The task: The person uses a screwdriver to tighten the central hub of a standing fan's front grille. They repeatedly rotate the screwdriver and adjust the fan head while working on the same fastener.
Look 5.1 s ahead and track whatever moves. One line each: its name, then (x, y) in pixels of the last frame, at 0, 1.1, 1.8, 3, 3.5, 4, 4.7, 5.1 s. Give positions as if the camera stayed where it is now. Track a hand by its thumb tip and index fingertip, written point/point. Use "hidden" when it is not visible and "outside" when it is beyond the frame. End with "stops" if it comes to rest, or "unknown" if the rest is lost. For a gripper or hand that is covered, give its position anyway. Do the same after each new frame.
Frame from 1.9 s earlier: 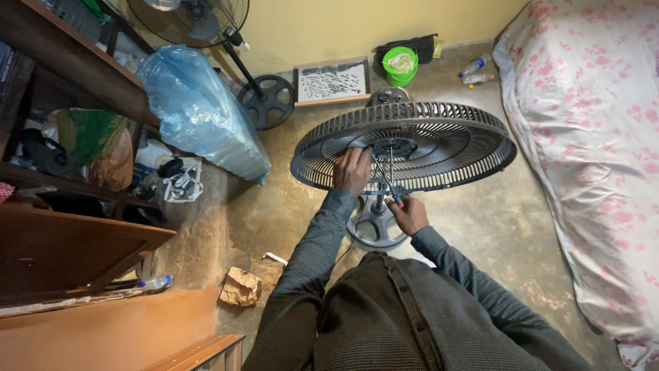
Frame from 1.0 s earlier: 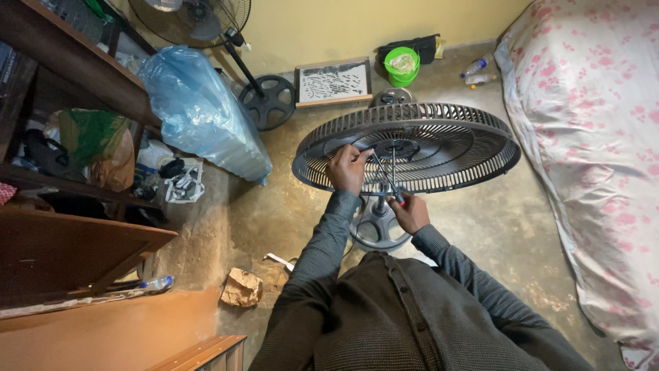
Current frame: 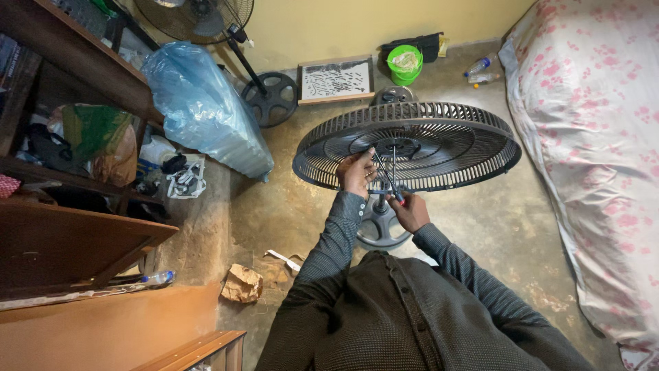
red-handled screwdriver: (392, 188) (389, 188) (383, 188) (358, 189) (358, 192) (353, 189) (357, 186) (359, 192)
left hand: (373, 152)/(367, 156) (372, 155)/(371, 155) (369, 162)/(372, 160) (364, 190)/(349, 187) (357, 200)/(366, 202) (357, 199)/(346, 197) (365, 201)/(356, 199) (352, 195)/(355, 197)
right hand: (387, 197)/(394, 202) (383, 199)/(390, 213) (378, 199)/(381, 214) (365, 215)/(361, 215) (368, 217)/(355, 214) (366, 217)/(358, 219) (367, 217)/(356, 206) (369, 211)/(358, 209)

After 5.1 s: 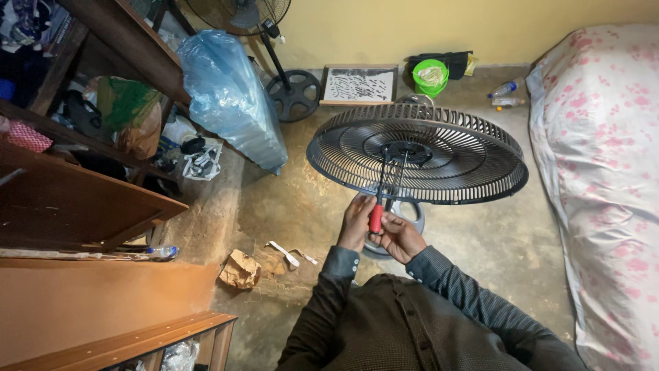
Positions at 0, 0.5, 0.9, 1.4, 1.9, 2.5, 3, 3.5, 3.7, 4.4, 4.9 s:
red-handled screwdriver: (379, 197) (380, 192) (379, 195) (379, 200) (378, 197) (376, 197) (374, 195) (375, 197) (373, 190) stops
left hand: (372, 199)/(375, 202) (388, 208)/(377, 208) (385, 206)/(381, 206) (378, 202)/(386, 206) (380, 198)/(374, 197) (377, 207)/(381, 209) (377, 202)/(379, 208) (369, 202)/(377, 202) (376, 201)/(370, 194) (371, 195)/(363, 185) (363, 200)/(370, 197)
right hand: (386, 218)/(375, 214) (383, 223)/(379, 214) (385, 221)/(374, 214) (385, 225)/(374, 217) (379, 223)/(374, 219) (417, 197)/(430, 180) (466, 130)/(462, 106) (472, 134)/(469, 109) (468, 134)/(467, 109) (461, 131)/(462, 109) (452, 123)/(443, 94)

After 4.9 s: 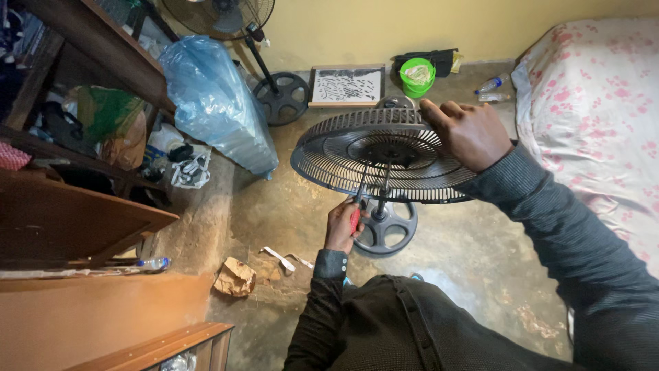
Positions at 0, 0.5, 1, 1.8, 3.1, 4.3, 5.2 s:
red-handled screwdriver: (360, 196) (356, 190) (354, 191) (357, 193) (360, 188) (354, 184) (352, 183)
left hand: (355, 204)/(362, 201) (360, 198)/(353, 185) (354, 203)/(350, 190) (352, 194)/(358, 193) (359, 197)/(353, 186) (356, 194)/(349, 180) (349, 190)/(350, 180)
right hand: (438, 125)/(426, 97) (435, 121)/(427, 96) (440, 119)/(430, 95) (438, 123)/(431, 98) (436, 130)/(431, 102) (420, 124)/(412, 93) (417, 127)/(412, 94)

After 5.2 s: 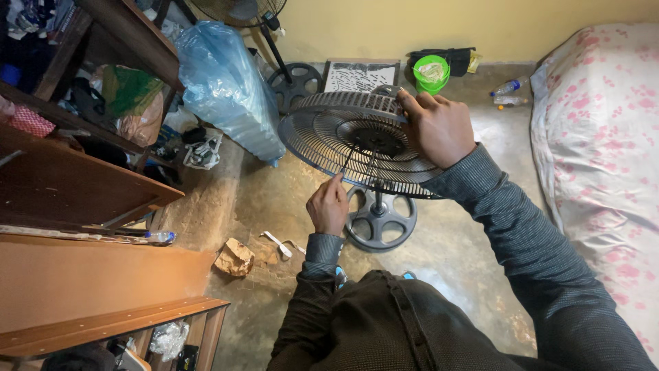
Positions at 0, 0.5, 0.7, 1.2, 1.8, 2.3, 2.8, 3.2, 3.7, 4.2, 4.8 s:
red-handled screwdriver: (342, 175) (342, 179) (341, 175) (346, 180) (355, 174) (360, 184) (364, 179) (362, 182) (362, 186) (363, 172) (357, 176)
standing fan with open black grille: (377, 140) (376, 137) (376, 134) (379, 138) (387, 134) (398, 144) (402, 145) (398, 145) (398, 145) (399, 142) (396, 139)
left hand: (338, 182)/(339, 172) (337, 181)/(340, 183) (344, 181)/(337, 180) (342, 179)/(359, 185) (359, 181)/(351, 185) (353, 182)/(371, 187) (368, 180)/(366, 185) (357, 180)/(363, 184) (357, 182)/(365, 184) (365, 175)/(364, 167) (356, 180)/(360, 165)
right hand: (406, 124)/(402, 90) (408, 119)/(401, 90) (409, 118)/(401, 90) (417, 117)/(413, 96) (420, 119)/(425, 83) (395, 172)/(386, 176) (391, 156)/(384, 161) (387, 156)/(384, 164) (395, 152)/(382, 162) stops

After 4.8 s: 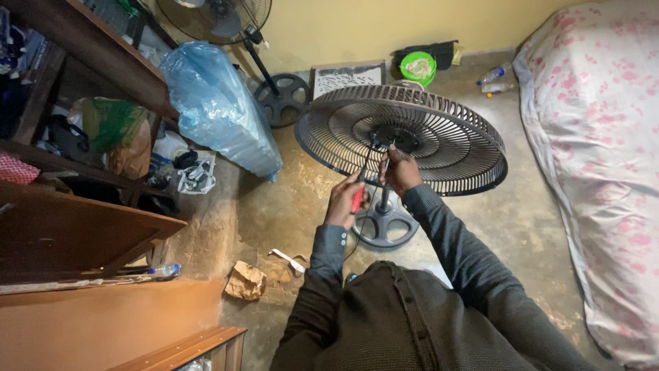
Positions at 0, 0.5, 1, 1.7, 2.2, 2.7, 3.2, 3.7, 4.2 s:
red-handled screwdriver: (361, 179) (364, 179) (365, 177) (368, 180) (366, 181) (378, 182) (378, 181) (380, 181) (380, 175)
left hand: (361, 183)/(363, 169) (361, 178)/(369, 176) (367, 181)/(364, 169) (370, 185)/(371, 168) (372, 185)/(369, 169) (381, 183)/(384, 165) (378, 182)/(384, 165) (375, 179)/(386, 166) (385, 182)/(383, 164)

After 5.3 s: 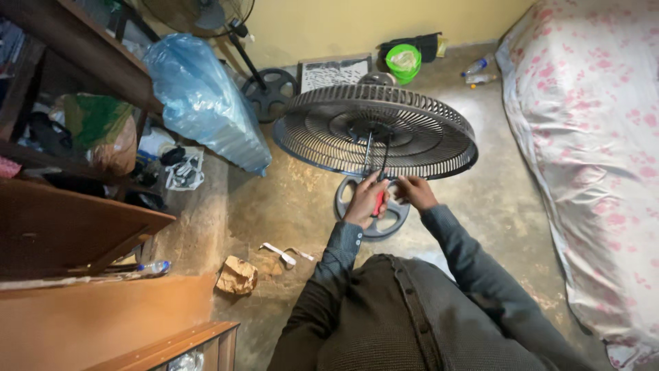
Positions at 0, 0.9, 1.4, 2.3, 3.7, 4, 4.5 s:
red-handled screwdriver: (381, 180) (379, 179) (379, 177) (379, 174) (376, 170) (372, 170) (368, 174)
standing fan with open black grille: (372, 131) (369, 133) (368, 132) (367, 126) (360, 127) (354, 126) (351, 129)
left hand: (386, 181)/(389, 170) (382, 184)/(385, 169) (383, 183)/(385, 168) (388, 179)/(389, 167) (379, 177)/(372, 160) (379, 177)/(375, 160) (368, 174)/(369, 157)
right hand: (402, 178)/(397, 187) (453, 159)/(458, 150) (457, 156)/(459, 152) (452, 159)/(455, 146) (424, 104)/(415, 84) (414, 100)/(412, 83) (417, 106)/(410, 91)

